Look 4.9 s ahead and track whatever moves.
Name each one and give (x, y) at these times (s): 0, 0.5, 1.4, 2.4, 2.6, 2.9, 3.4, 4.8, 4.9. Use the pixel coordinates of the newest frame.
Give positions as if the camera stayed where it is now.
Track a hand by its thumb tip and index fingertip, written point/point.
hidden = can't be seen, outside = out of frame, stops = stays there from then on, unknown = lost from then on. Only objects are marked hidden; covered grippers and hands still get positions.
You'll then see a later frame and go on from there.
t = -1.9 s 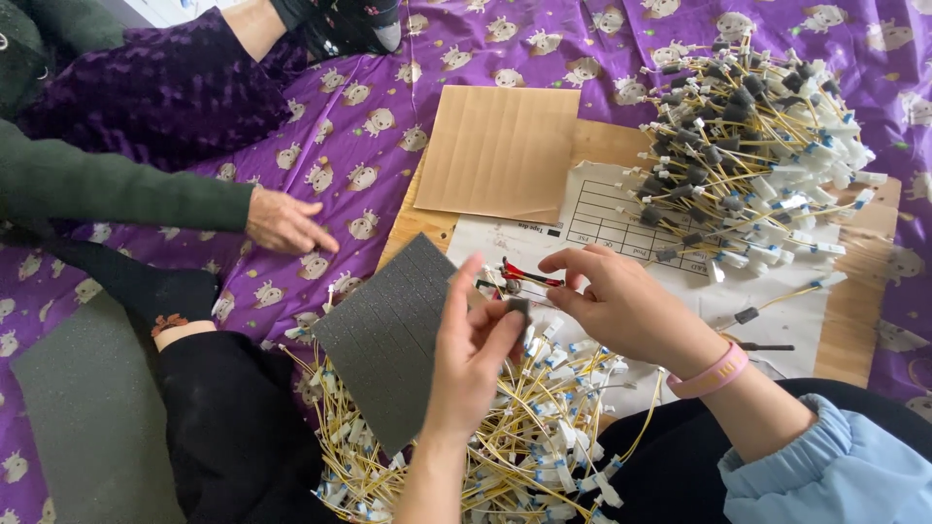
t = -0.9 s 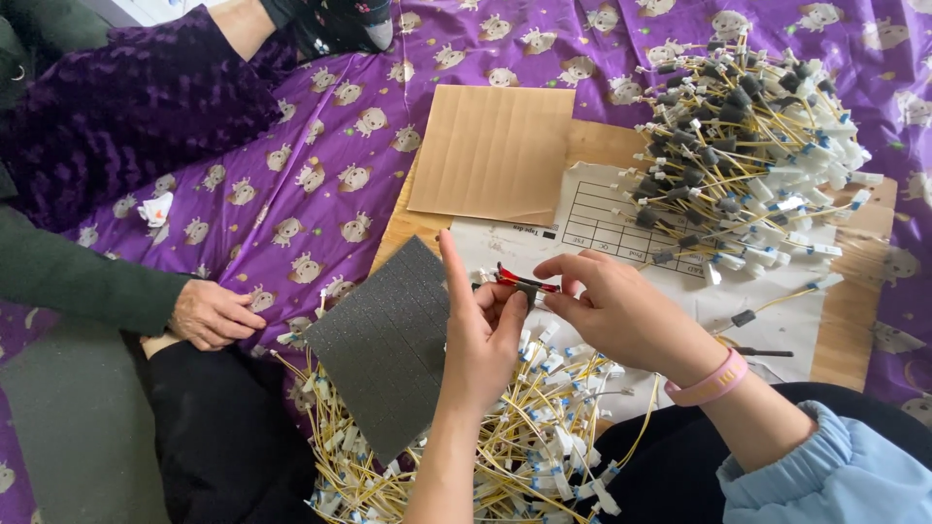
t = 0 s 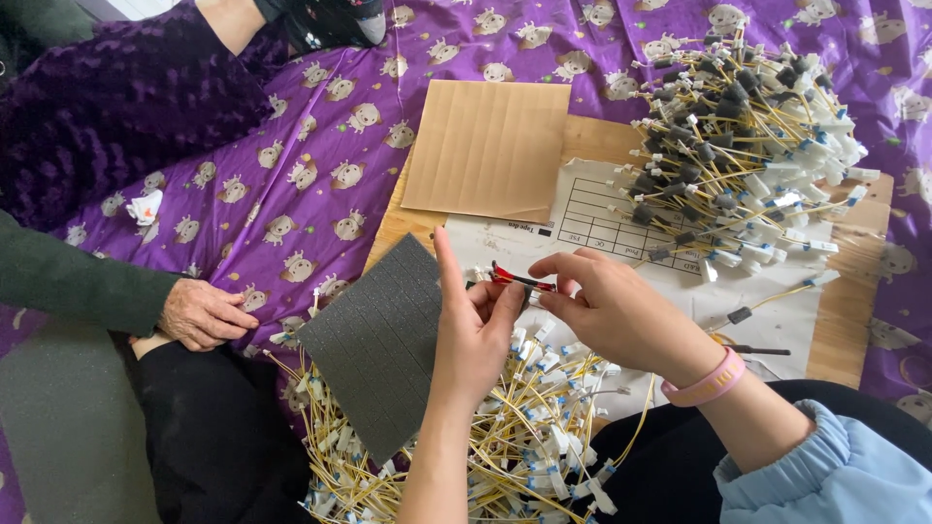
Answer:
yellow wire with white connectors: (534, 297) (535, 298) (535, 300) (530, 303) (527, 302) (521, 309) (530, 318) hidden hidden
small gray foam strip: (521, 294) (525, 296) (508, 302) (508, 304) (504, 304) (498, 308) (513, 322) hidden hidden
left hand: (517, 286)/(438, 231) (531, 265)/(440, 248) (476, 297)/(510, 288) (512, 322)/(512, 302) (511, 317)/(507, 293) (450, 284)/(482, 263) (517, 348)/(515, 288) (567, 384)/(552, 373) (586, 362)/(566, 350)
right hand: (546, 295)/(536, 278) (548, 295)/(541, 280) (545, 306)/(537, 299) (543, 311)/(534, 306) (535, 316)/(530, 310) (531, 321)/(522, 317) (535, 327)/(537, 330) (584, 253)/(569, 245) (582, 253)/(569, 245)

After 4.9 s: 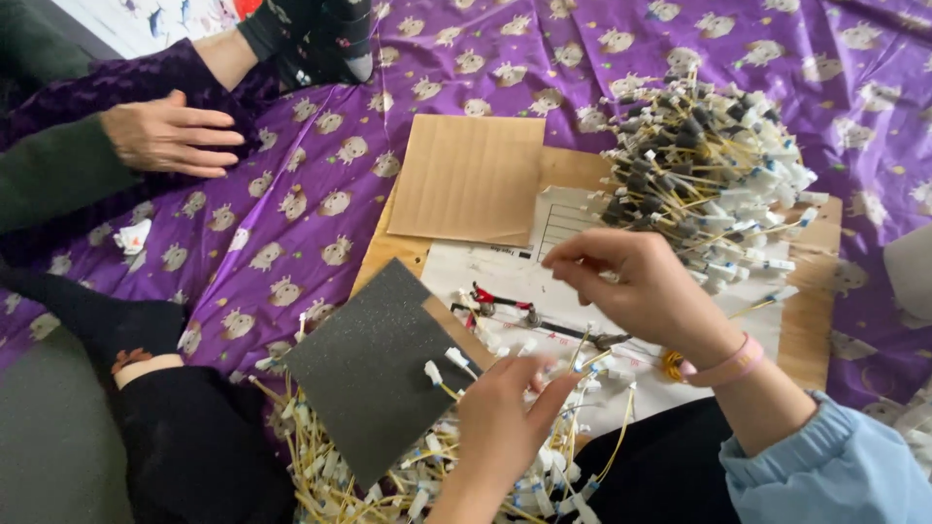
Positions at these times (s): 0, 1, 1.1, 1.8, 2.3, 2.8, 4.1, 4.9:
yellow wire with white connectors: (568, 370) (501, 313) (502, 314) (511, 319) (509, 319) (508, 318) (520, 320) (518, 319)
small gray foam strip: hidden hidden hidden (394, 272) (391, 275) (486, 355) (505, 310) (507, 318)
left hand: (569, 380)/(551, 369) (449, 284)/(451, 283) (408, 284)/(403, 280) (385, 293)/(392, 270) (394, 318)/(412, 312) (476, 364)/(486, 343) (504, 314)/(514, 335) (502, 302)/(511, 333)
right hand: (562, 276)/(550, 268) (515, 307)/(506, 298) (515, 309)/(510, 303) (528, 316)/(512, 299) (524, 321)/(511, 300) (525, 323)/(514, 298) (532, 312)/(521, 303) (531, 316)/(518, 305)

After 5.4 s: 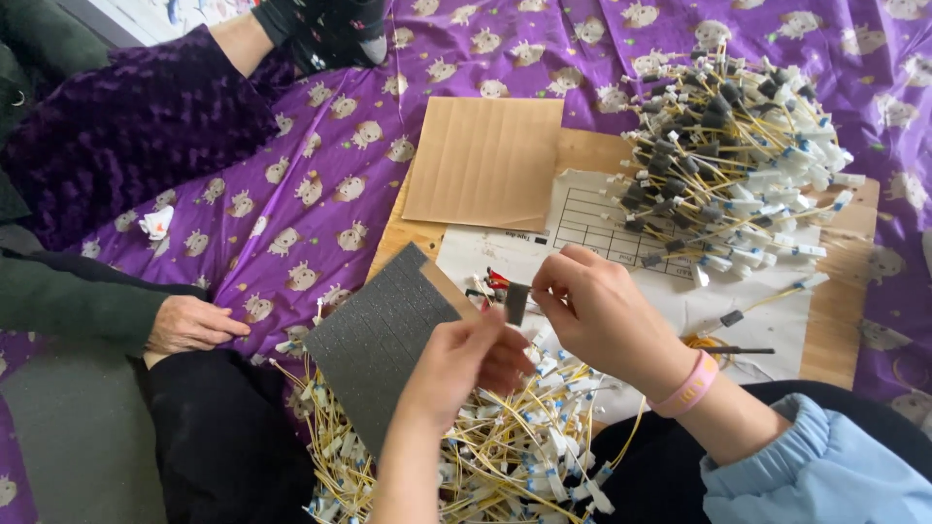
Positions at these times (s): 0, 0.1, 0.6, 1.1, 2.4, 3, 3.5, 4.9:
yellow wire with white connectors: (534, 303) (531, 300) (515, 297) (516, 312) (510, 321) (505, 330) (609, 189) (609, 189)
small gray foam strip: (515, 303) (511, 302) (493, 291) (498, 312) (494, 330) (496, 335) (591, 179) (591, 179)
left hand: (500, 305)/(525, 346) (473, 318)/(527, 366) (431, 268)/(501, 287) (506, 328)/(502, 291) (510, 357)/(482, 289) (497, 348)/(493, 327) (460, 375)/(475, 367) (236, 309)/(249, 324)
right hand: (545, 297)/(543, 294) (541, 297)/(538, 296) (529, 307)/(520, 302) (527, 321)/(518, 317) (519, 329)/(517, 331) (517, 335)/(516, 334) (628, 200)/(643, 148) (530, 274)/(507, 270)

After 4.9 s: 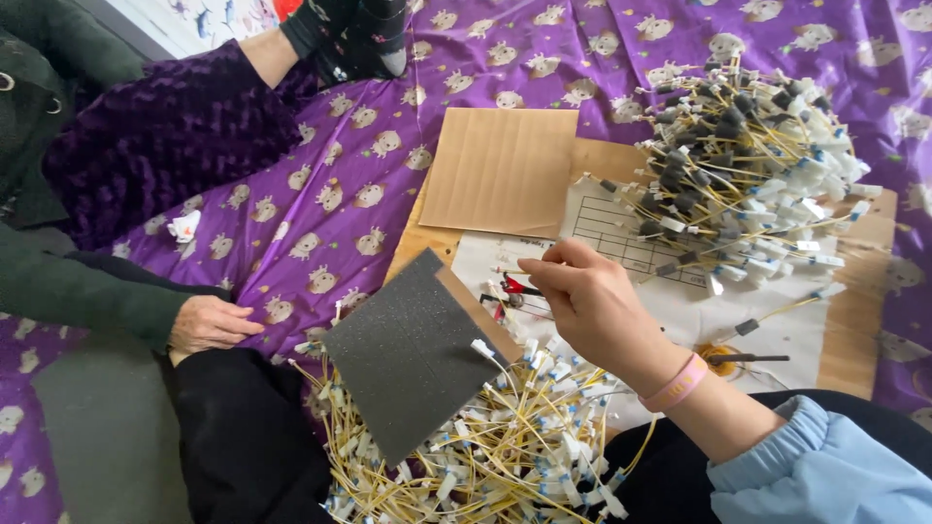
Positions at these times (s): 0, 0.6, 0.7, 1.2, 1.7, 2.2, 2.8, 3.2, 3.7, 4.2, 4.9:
small gray foam strip: hidden hidden hidden (421, 262) (388, 242) (439, 274) (531, 330) (527, 308) (527, 308) (533, 307) (503, 302)
left hand: (248, 312)/(260, 328) outside/(545, 508) (464, 474)/(520, 461) (431, 267)/(417, 254) (375, 250)/(352, 225) (531, 328)/(534, 291) (527, 352)/(535, 348) (525, 318)/(531, 330) (523, 304)/(531, 319) (533, 288)/(532, 319) (443, 273)/(511, 296)
right hand: (540, 277)/(517, 273) (539, 285)/(517, 289) (544, 292)/(531, 298) (545, 310)/(531, 291) (543, 309)/(529, 288) (555, 311)/(539, 248) (543, 304)/(537, 255) (552, 306)/(547, 302) (554, 302)/(543, 300) (552, 307)/(541, 301) (538, 311)/(526, 318)

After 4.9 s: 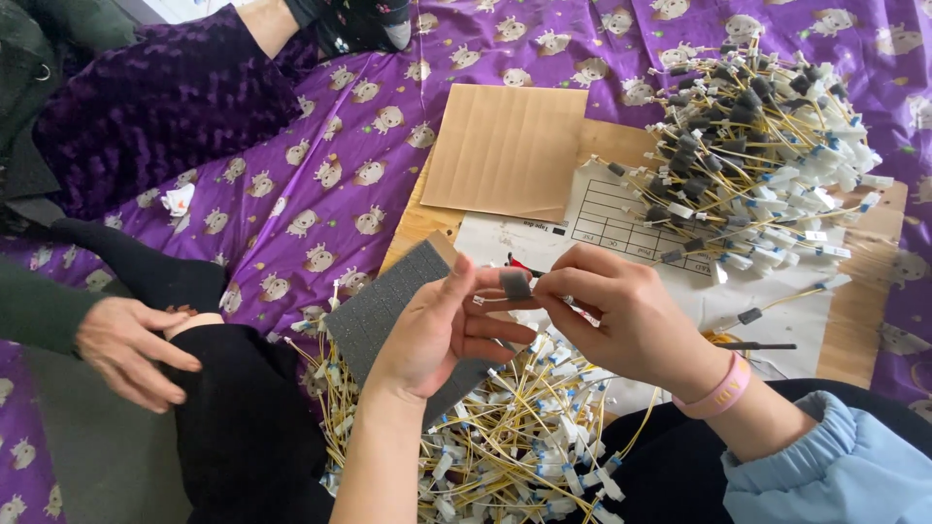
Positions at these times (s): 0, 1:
small gray foam strip: (515, 285) (515, 307)
left hand: (454, 253)/(523, 279) (472, 280)/(504, 254)

